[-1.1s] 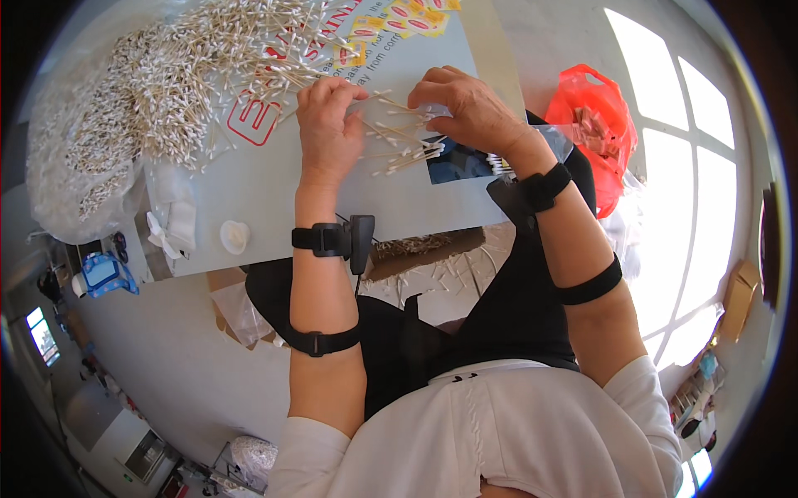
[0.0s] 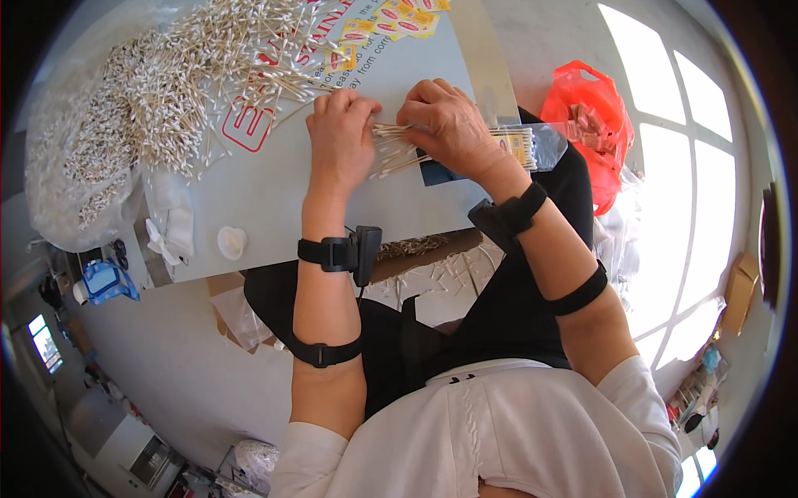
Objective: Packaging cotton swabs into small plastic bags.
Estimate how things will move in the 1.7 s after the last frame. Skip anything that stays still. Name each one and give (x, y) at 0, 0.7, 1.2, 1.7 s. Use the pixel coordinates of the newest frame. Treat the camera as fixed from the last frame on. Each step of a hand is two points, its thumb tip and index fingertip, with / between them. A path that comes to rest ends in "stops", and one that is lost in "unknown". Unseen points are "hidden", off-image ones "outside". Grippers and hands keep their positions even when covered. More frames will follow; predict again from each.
single cotton swab: hidden (436, 99) (405, 112) hidden
left hand: (372, 122)/(375, 101) (435, 155)/(387, 102) (340, 142)/(340, 121) (356, 141)/(355, 137)
right hand: (408, 135)/(405, 124) (442, 105)/(443, 102) (422, 116)/(417, 98) (406, 120)/(408, 118)

